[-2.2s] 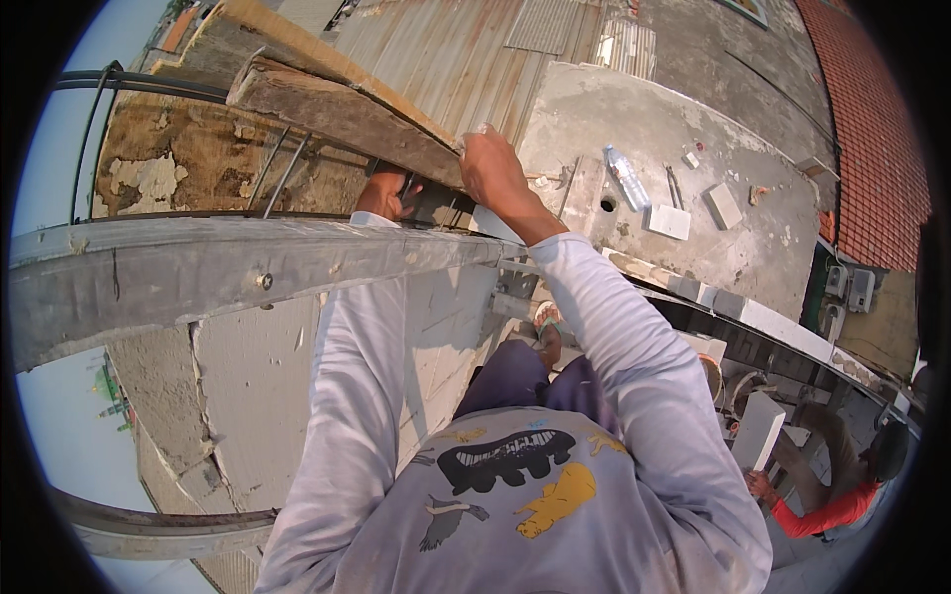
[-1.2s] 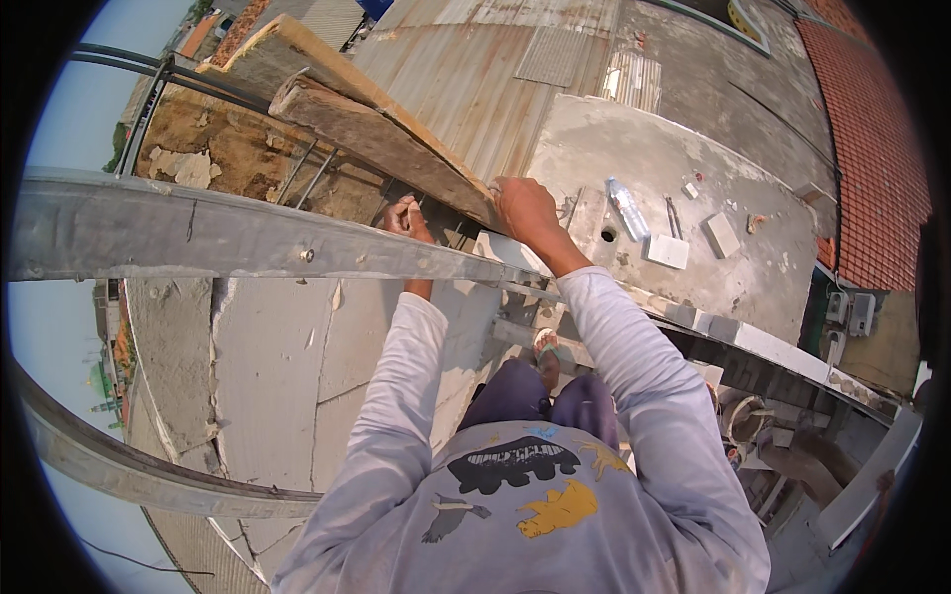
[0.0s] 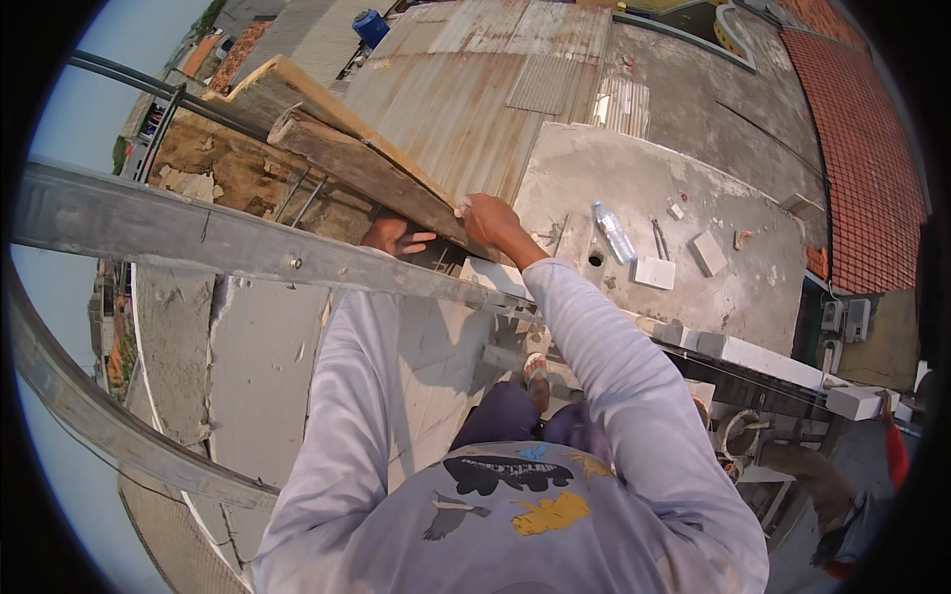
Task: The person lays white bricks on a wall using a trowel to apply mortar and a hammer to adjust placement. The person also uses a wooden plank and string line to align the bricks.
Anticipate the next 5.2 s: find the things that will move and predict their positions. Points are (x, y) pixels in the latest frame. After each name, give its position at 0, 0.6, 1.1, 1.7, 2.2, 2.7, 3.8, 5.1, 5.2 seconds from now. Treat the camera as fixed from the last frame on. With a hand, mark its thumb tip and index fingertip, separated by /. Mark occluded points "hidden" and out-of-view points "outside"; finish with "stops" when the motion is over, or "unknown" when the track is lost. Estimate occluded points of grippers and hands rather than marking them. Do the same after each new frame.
thin metal tie wire: (453, 211) (459, 210) (480, 219) (488, 201) hidden hidden (454, 207) stops
left hand: (409, 219)/(422, 206) (412, 224)/(408, 223) (404, 220)/(404, 227) (432, 214)/(428, 210) (430, 215)/(431, 216) (445, 217)/(443, 209) (417, 223)/(402, 216) (442, 212)/(406, 200) (442, 212)/(406, 199)
right hand: (462, 213)/(466, 214) (468, 212)/(471, 214) (480, 214)/(489, 215) (485, 196)/(489, 195) (488, 191)/(488, 199) (485, 198)/(484, 187) (451, 206)/(450, 198) (465, 221)/(459, 212) (463, 221)/(458, 211)

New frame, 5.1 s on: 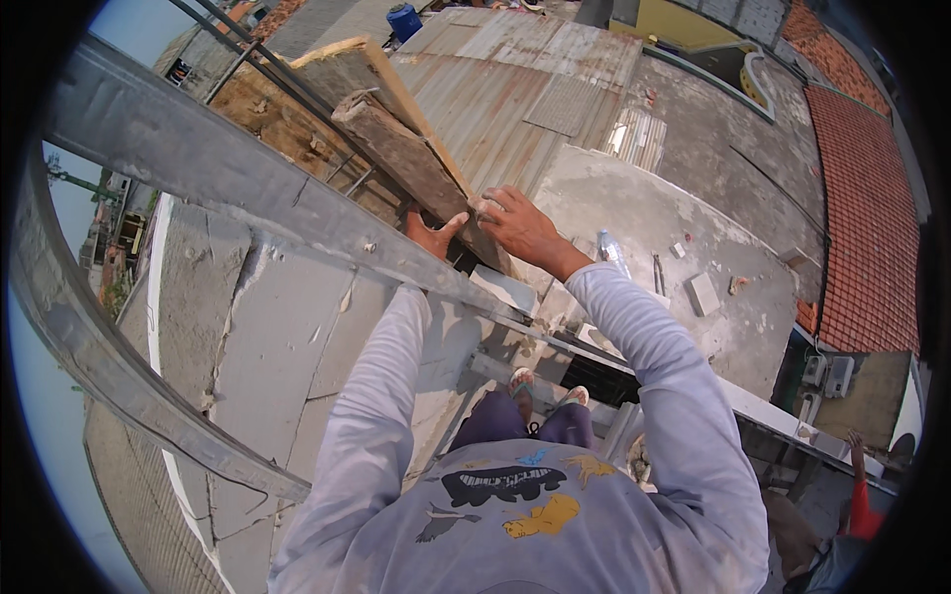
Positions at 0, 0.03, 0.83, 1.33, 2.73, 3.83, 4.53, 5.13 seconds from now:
left hand: (465, 215)/(430, 198) (466, 216)/(430, 198) (460, 214)/(425, 196) (450, 222)/(425, 211) (449, 223)/(427, 207) (436, 230)/(418, 224) (439, 232)/(419, 229) (449, 224)/(427, 216)
right hand: (487, 228)/(482, 218) (486, 227)/(481, 217) (481, 203)/(485, 195) (491, 213)/(490, 207) (480, 212)/(475, 224) (480, 220)/(486, 230) (493, 218)/(501, 226) (491, 215)/(496, 223)

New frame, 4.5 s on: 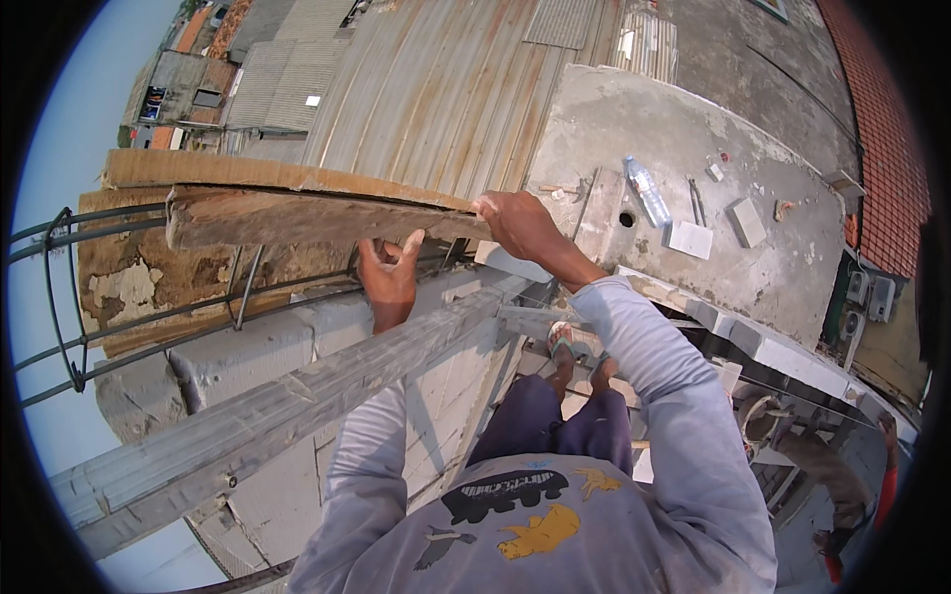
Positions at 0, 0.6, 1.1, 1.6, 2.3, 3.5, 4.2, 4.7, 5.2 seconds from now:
thin metal tie wire: (477, 208) (476, 206) (482, 183) (476, 191) (450, 165) (602, 196) hidden hidden hidden
left hand: (417, 238)/(392, 238) (423, 229)/(395, 224) (425, 228)/(392, 212) (426, 226)/(392, 213) (425, 226)/(390, 211) (435, 207)/(397, 196) (466, 265)/(465, 249) (502, 381)/(501, 368) (419, 344)/(419, 327)
right hand: (477, 210)/(491, 215) (474, 206)/(485, 210) (483, 175)/(488, 186) (477, 180)/(466, 198) (430, 164)/(440, 150) (609, 207)/(614, 178) (762, 340)/(764, 322) (564, 233)/(563, 210) (745, 358)/(744, 337)

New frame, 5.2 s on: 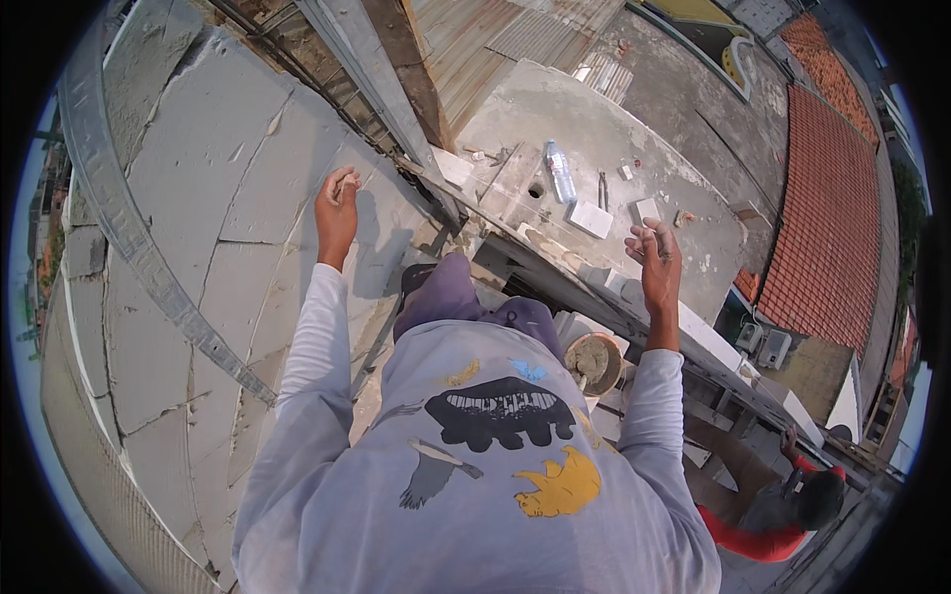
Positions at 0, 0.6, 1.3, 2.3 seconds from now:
left hand: (349, 179)/(352, 169) (354, 133)/(354, 128) (368, 95)/(340, 92) (311, 123)/(271, 114)
right hand: (646, 230)/(643, 222) (676, 219)/(669, 217) (455, 166)/(454, 178) (477, 164)/(478, 169)

